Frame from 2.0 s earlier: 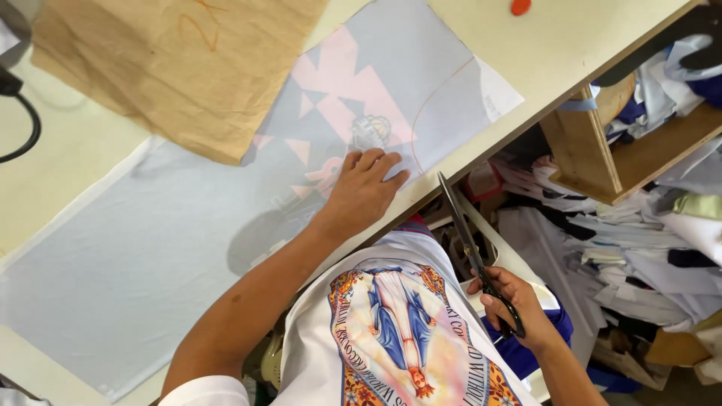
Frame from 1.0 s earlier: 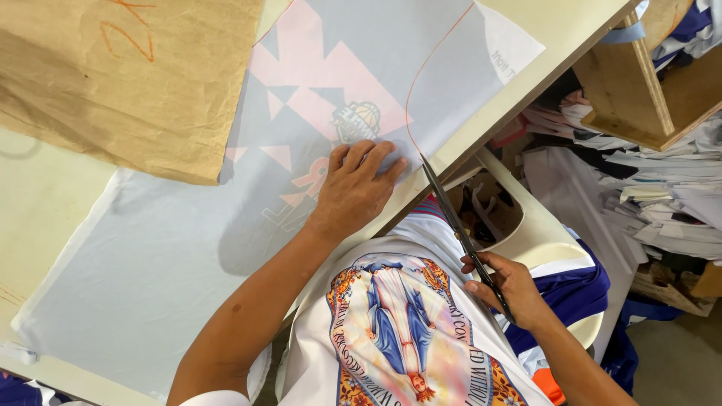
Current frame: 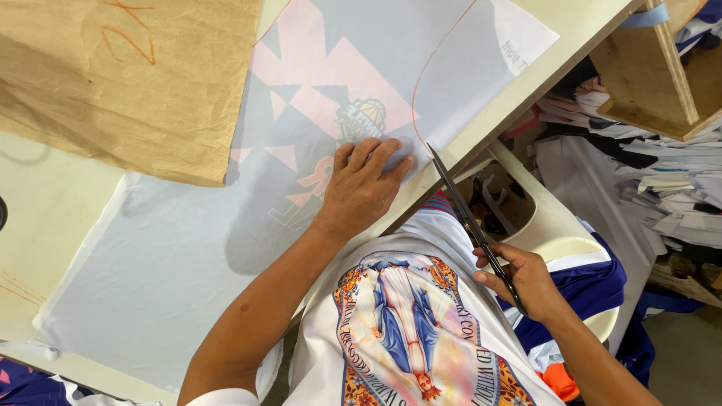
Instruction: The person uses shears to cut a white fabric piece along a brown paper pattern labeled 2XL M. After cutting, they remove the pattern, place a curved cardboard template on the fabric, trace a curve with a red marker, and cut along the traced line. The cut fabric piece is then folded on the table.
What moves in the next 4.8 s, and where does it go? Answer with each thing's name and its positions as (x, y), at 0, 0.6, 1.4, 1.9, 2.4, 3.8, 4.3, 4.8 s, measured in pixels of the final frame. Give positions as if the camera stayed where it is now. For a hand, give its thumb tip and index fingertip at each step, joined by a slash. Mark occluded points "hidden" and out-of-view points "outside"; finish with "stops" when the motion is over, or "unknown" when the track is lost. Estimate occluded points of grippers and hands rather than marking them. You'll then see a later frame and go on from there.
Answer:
large black shears: (474, 226) (474, 227) (473, 227) (479, 231) (476, 226) (477, 226) (466, 223) (455, 216)
right hand: (477, 275)/(476, 254) (476, 273)/(477, 253) (474, 269)/(477, 254) (482, 277)/(482, 258) (481, 277)/(484, 258) (481, 275)/(481, 257) (466, 271)/(469, 255) (450, 262)/(458, 247)

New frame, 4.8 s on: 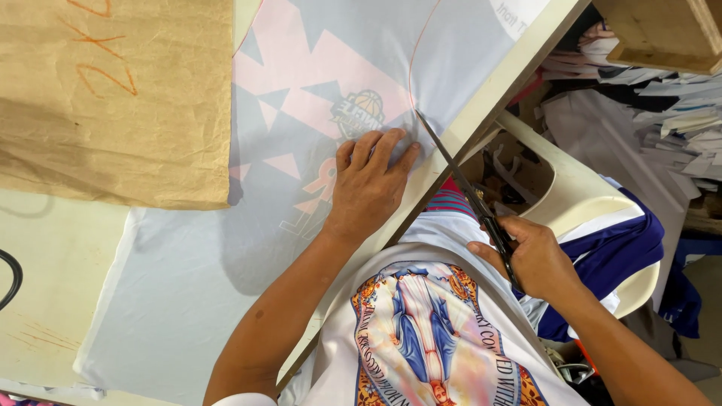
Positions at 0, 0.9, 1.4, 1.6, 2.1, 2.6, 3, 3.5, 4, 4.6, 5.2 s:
large black shears: (473, 197) (457, 191) (465, 202) (457, 192) (451, 196) (435, 187) (422, 192) (412, 178) (404, 173) (396, 158) (395, 137)
left hand: (405, 160)/(416, 149) (398, 160)/(412, 144) (396, 161)/(410, 145) (403, 162)/(412, 144) (402, 161)/(413, 143) (361, 105)/(377, 99) (362, 102)/(378, 98) (365, 103)/(381, 97) stops
right hand: (474, 247)/(480, 229) (456, 259)/(464, 229) (471, 260)/(468, 233) (460, 251)/(462, 225) (445, 239)/(451, 231) (422, 236)/(433, 239) (403, 231)/(417, 245) (379, 216)/(397, 230) (369, 211)/(388, 226) (360, 191)/(368, 210) (359, 163)/(362, 189)

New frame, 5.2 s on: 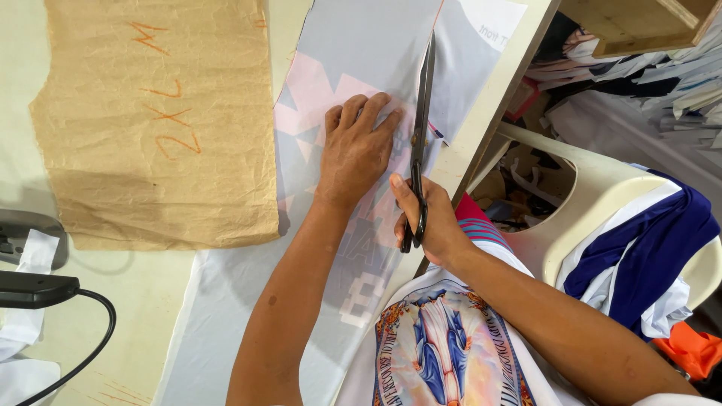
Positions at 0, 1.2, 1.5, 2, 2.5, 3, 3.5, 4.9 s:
large black shears: (419, 140) (424, 101) (429, 91) (621, 47) outside outside outside outside
pale printed fabric panel: (299, 246) (299, 243) (301, 242) (301, 239) (356, 243) stops
small curved fabric offcut: (468, 62) (468, 62) (468, 62) (468, 62) (508, 9) (521, 59) (521, 59) hidden
left hand: (388, 125)/(398, 115) (389, 127)/(396, 116) (390, 124)/(397, 115) (389, 125)/(395, 118) (503, 64)/(506, 63) (430, 161)/(422, 147) (464, 150)/(450, 137) (495, 169)/(456, 157)
right hand: (390, 174)/(396, 199) (393, 133)/(399, 163) (395, 124)/(402, 154) (554, 112)/(527, 128) outside outside outside outside

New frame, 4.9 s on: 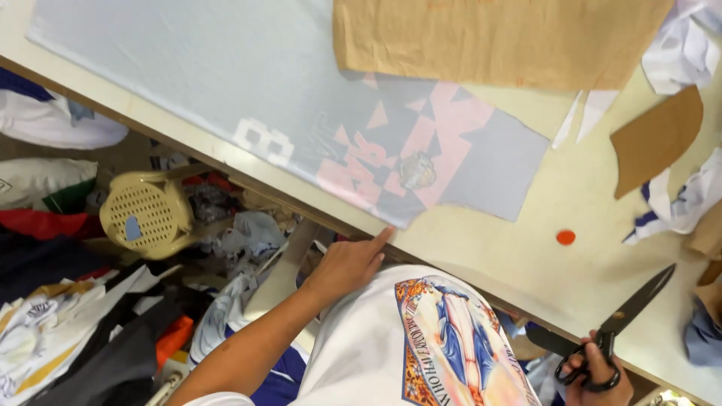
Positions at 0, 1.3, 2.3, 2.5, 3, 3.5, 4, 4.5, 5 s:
large black shears: (613, 324) (554, 235) (550, 227) (548, 224) (546, 218) (546, 217) (544, 211) (540, 209) (536, 207)
left hand: (380, 260)/(391, 230) (480, 250)/(480, 238) (478, 248)/(477, 238) stops
right hand: (588, 345)/(588, 340) (597, 270)/(574, 252) (586, 256)/(588, 251) (588, 253)/(583, 248) (589, 245)/(585, 240) (587, 242)/(591, 237) (588, 235)/(586, 231) (585, 234)/(584, 227) (580, 231)/(585, 223)

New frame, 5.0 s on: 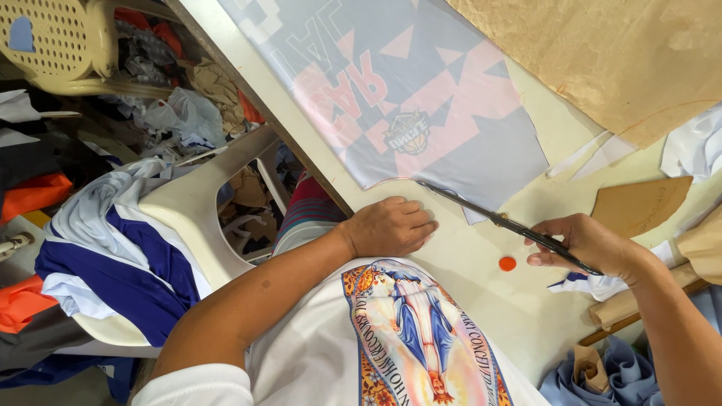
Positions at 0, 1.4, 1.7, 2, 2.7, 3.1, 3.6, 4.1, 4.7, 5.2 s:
large black shears: (502, 221) (528, 326) (500, 339) (575, 359) hidden hidden outside stops
pale printed fabric panel: (318, 23) (318, 23) (318, 23) (318, 23) outside outside outside outside outside outside
brown paper pattern labeled 2XL M: (623, 39) (623, 39) (623, 39) (623, 39) (623, 39) (623, 39) outside outside stops
left hand: (431, 230)/(430, 227) (437, 221)/(445, 213) (415, 212)/(431, 205) (396, 188)/(413, 173) (357, 96)/(381, 59) outside outside outside outside outside
right hand: (527, 260)/(533, 255) (519, 360)/(514, 341) (477, 358)/(479, 346) (507, 345)/(520, 337) (478, 224)/(510, 225) (384, 89)/(449, 78) outside outside (479, 7)/(481, 1) (479, 4)/outside

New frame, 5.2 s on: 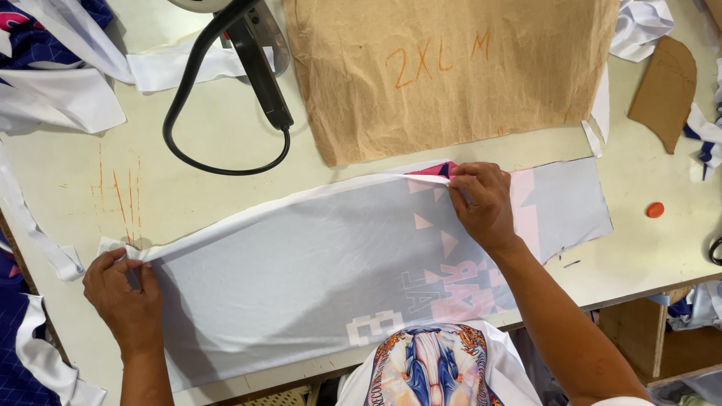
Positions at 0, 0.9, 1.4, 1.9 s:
left hand: (138, 266)/(136, 266) (158, 295)/(147, 285) (184, 310)/(162, 308) (383, 276)/(380, 264)
right hand: (454, 181)/(453, 187) (462, 230)/(464, 213) (465, 253)/(472, 233) (601, 213)/(614, 194)

